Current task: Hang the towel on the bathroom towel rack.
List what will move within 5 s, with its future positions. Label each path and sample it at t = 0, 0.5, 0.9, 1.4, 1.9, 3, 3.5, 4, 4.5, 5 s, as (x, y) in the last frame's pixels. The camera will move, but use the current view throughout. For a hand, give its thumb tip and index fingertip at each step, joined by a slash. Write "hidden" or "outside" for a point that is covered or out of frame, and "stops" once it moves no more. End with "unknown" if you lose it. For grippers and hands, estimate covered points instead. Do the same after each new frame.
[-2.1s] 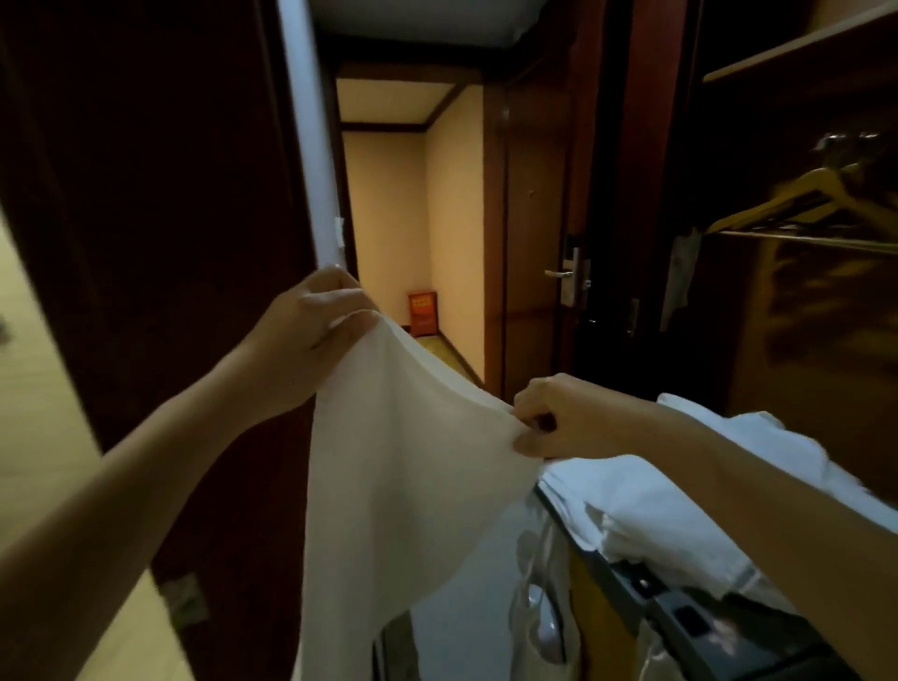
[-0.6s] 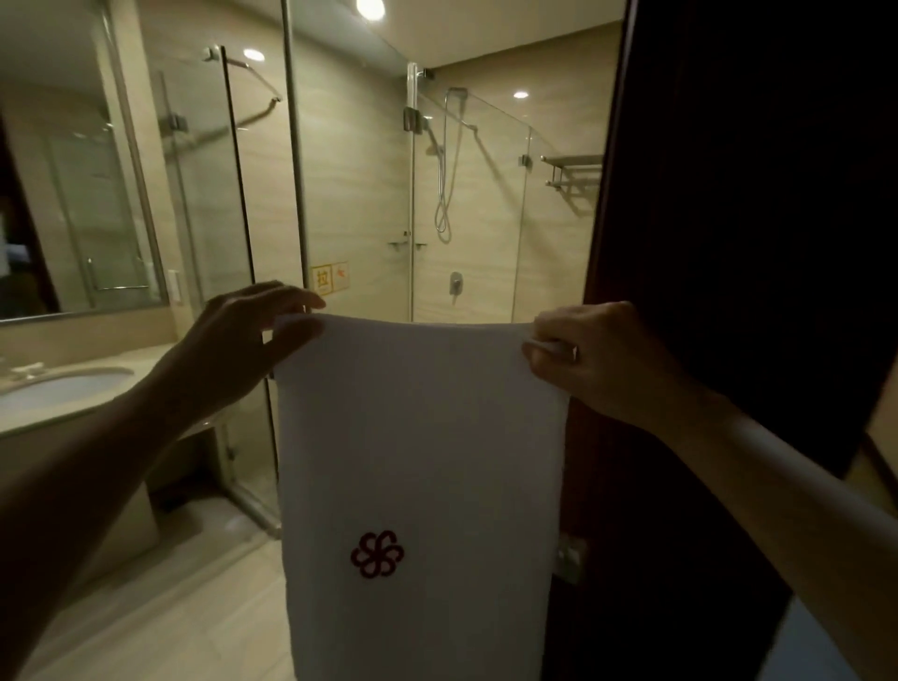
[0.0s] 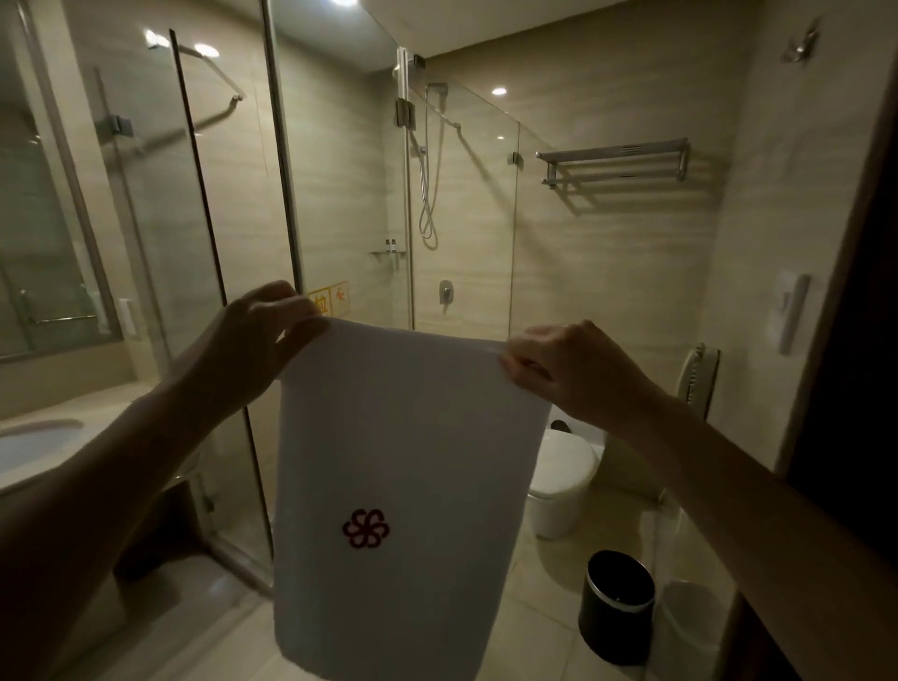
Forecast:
white towel with red flower logo: (397, 508) (410, 387) (454, 348) (499, 312) (521, 309) (550, 282) (562, 271) (583, 256) (583, 229) (580, 217)
left hand: (323, 326)/(316, 328) (403, 251)/(398, 257) (456, 239)/(454, 241) (486, 229)/(485, 229) (511, 241)/(511, 243) (532, 237)/(533, 237) (546, 228)/(545, 231) (560, 218)/(560, 218) (559, 181)/(559, 180) (557, 169)/(557, 166)
right hand: (503, 351)/(526, 372) (505, 304)/(508, 308) (533, 304)/(534, 306) (538, 273)/(545, 276) (565, 271)/(570, 272) (577, 246)/(580, 246) (588, 233)/(589, 234) (604, 213)/(608, 208) (604, 181)/(604, 182) (595, 166)/(598, 161)

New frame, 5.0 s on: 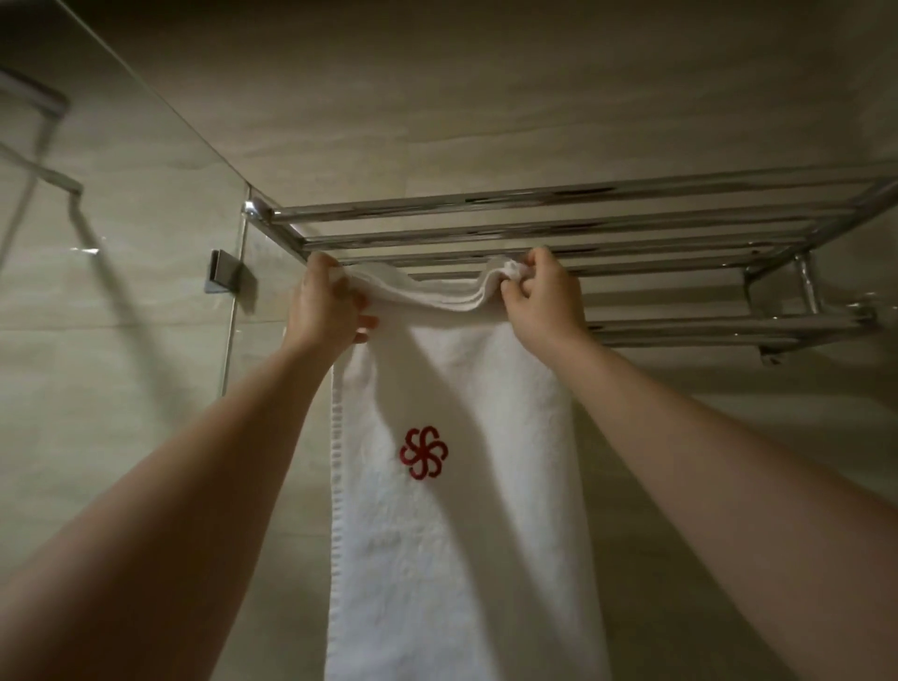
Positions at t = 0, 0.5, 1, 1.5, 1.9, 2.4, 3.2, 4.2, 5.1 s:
white towel with red flower logo: (463, 498) (438, 494) (446, 494) (423, 502) (440, 484) (427, 451) (412, 466) (412, 466) hidden
left hand: (345, 277)/(347, 266) (419, 297)/(392, 315) (367, 382)/(364, 398) (360, 370)/(363, 382) (338, 325)/(346, 329) (331, 316)/(322, 300) (431, 364)/(423, 330) outside unknown
right hand: (510, 274)/(516, 262) (447, 303)/(475, 290) (447, 302)/(475, 304) (513, 375)/(538, 293) (544, 330)/(531, 289) (528, 303)/(535, 336) (553, 330)/(544, 325) outside unknown

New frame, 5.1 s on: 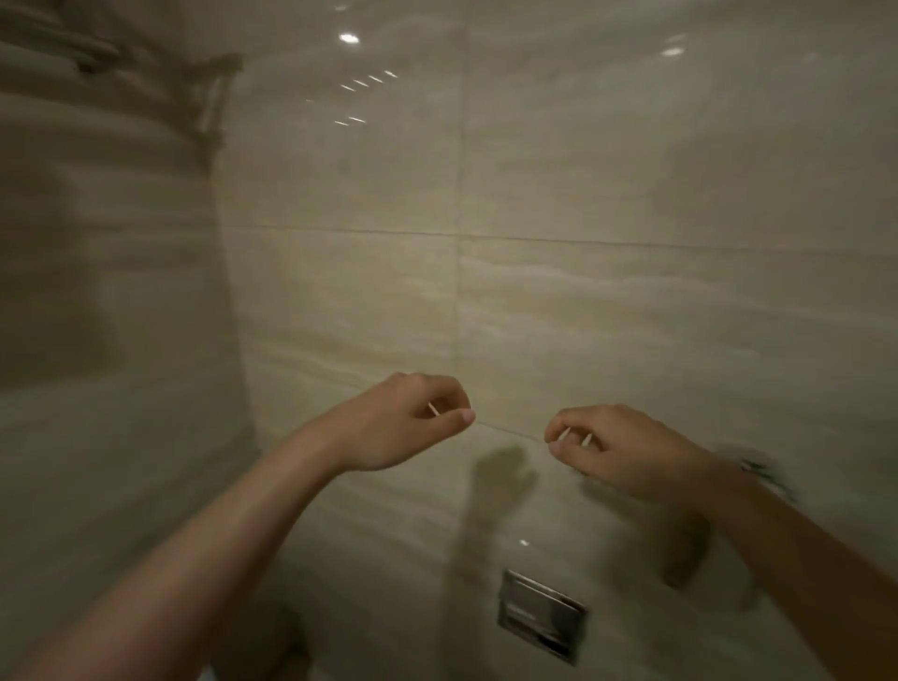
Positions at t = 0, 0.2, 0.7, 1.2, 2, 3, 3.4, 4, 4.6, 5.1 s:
left hand: (476, 407)/(474, 417) (706, 475)/(692, 484) outside outside unknown
right hand: (543, 444)/(550, 455) (786, 526)/(785, 540) outside unknown

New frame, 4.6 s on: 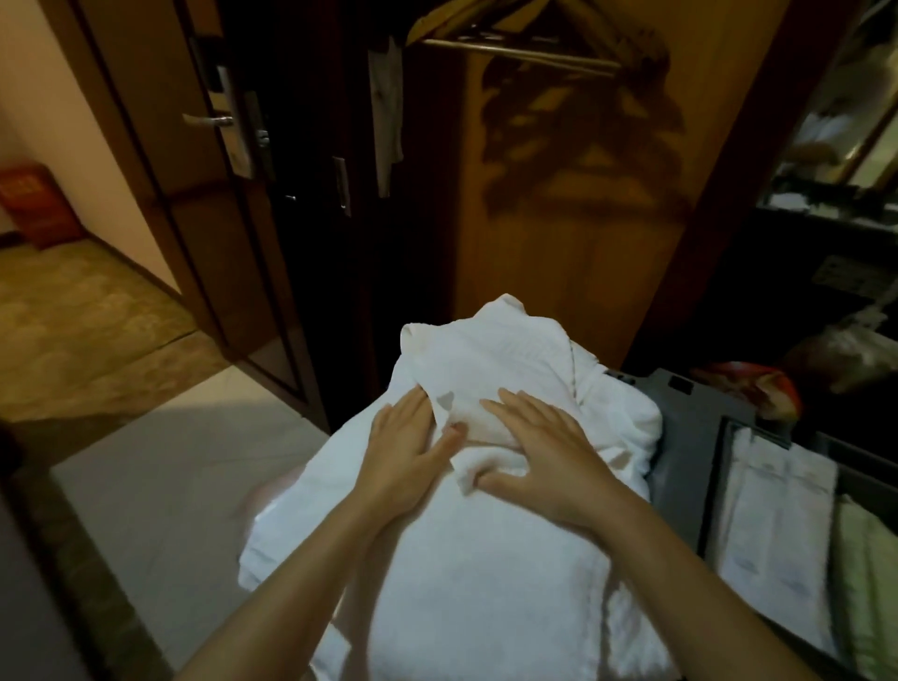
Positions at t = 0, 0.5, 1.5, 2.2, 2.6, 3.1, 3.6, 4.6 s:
white towel with red flower logo: (484, 555) (481, 483) (519, 453) (511, 424) (508, 405) (540, 345) (533, 301) (144, 383)
left hand: (462, 416)/(458, 398) (448, 354)/(453, 377) (509, 339)/(493, 331) (510, 317)/(501, 329) (490, 260)/(496, 271) (496, 196)/(483, 195) (438, 114)/(440, 92) unknown
right hand: (468, 471)/(480, 389) (516, 361)/(519, 386) (631, 388)/(633, 391) (591, 372)/(599, 386) (583, 350)/(578, 348) (691, 192)/(679, 207) (719, 91)/(742, 52) unknown

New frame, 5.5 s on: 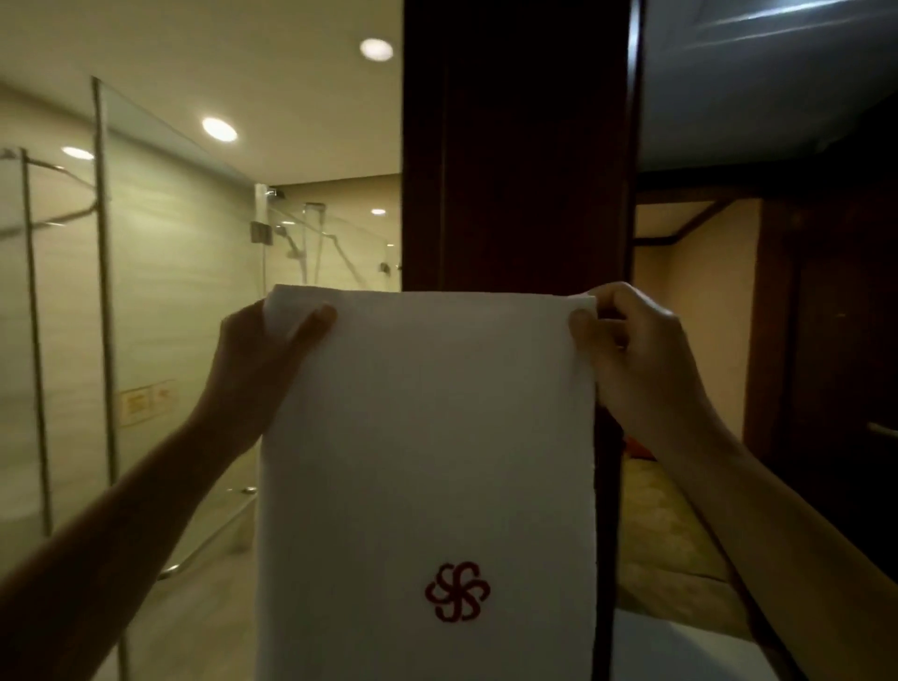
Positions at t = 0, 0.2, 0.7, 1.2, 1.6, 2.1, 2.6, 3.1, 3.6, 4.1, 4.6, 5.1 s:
white towel with red flower logo: (428, 513) (286, 520) (157, 545) (214, 483) (259, 451) (324, 420) (385, 394) (411, 370) (421, 344) (455, 325) (476, 312) (480, 316)
left hand: (332, 301)/(332, 304) (204, 339)/(205, 343) (73, 399)/(72, 401) (157, 402)/(159, 400) (227, 383)/(217, 383) (307, 381)/(300, 379) (372, 357)/(372, 357) (396, 336)/(399, 336) (418, 318)/(420, 314) (454, 300)/(449, 286) (472, 288)/(469, 277) (474, 283)/(471, 281)
right hand: (570, 306)/(564, 312) (420, 317)/(416, 323) (266, 373)/(271, 378) (292, 370)/(296, 374) (315, 365)/(318, 374) (364, 359)/(366, 366) (422, 349)/(417, 351) (442, 336)/(441, 336) (448, 320)/(446, 318) (469, 300)/(475, 292) (482, 286)/(486, 278) (481, 281)/(488, 279)

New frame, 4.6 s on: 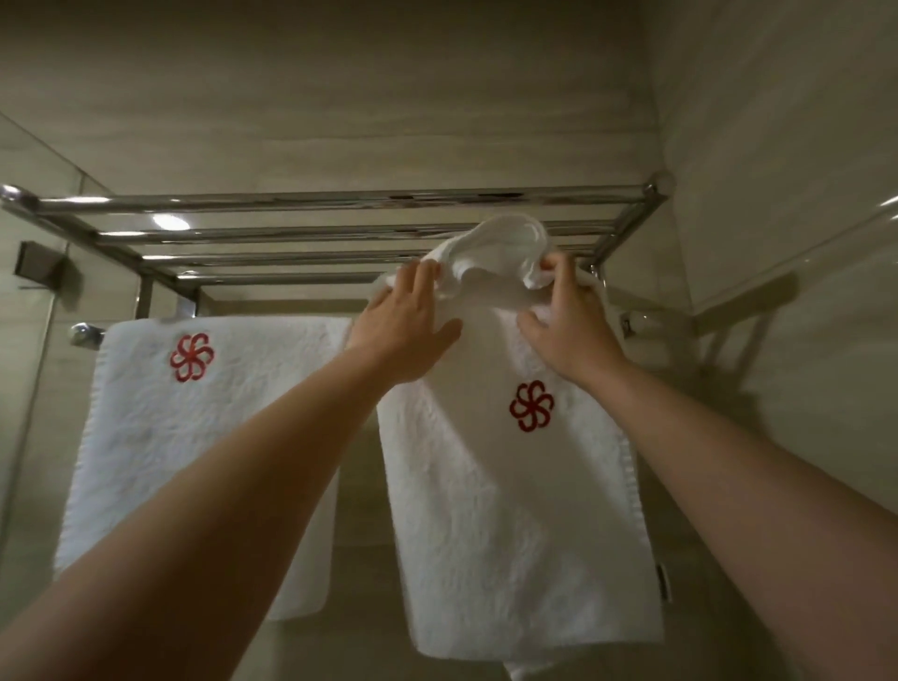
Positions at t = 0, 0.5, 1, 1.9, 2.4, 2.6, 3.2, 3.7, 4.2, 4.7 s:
white towel with red flower logo: (512, 456) (522, 480) (525, 468) (513, 484) (514, 485) (522, 475) (497, 448) (497, 459) stops
left hand: (463, 318)/(441, 265) (468, 298)/(442, 296) (450, 350)/(410, 299) (441, 364)/(432, 375) (393, 341)/(359, 310) (375, 320)/(385, 293) (403, 311)/(386, 316) (466, 376)/(463, 354) outside/(482, 652) unknown
right hand: (517, 310)/(536, 267) (499, 290)/(519, 294) (492, 306)/(497, 320) (580, 345)/(600, 287) (588, 334)/(600, 279) (579, 302)/(571, 279) (594, 289)/(594, 299) (567, 321)/(564, 320) (639, 606)/(664, 614) unknown

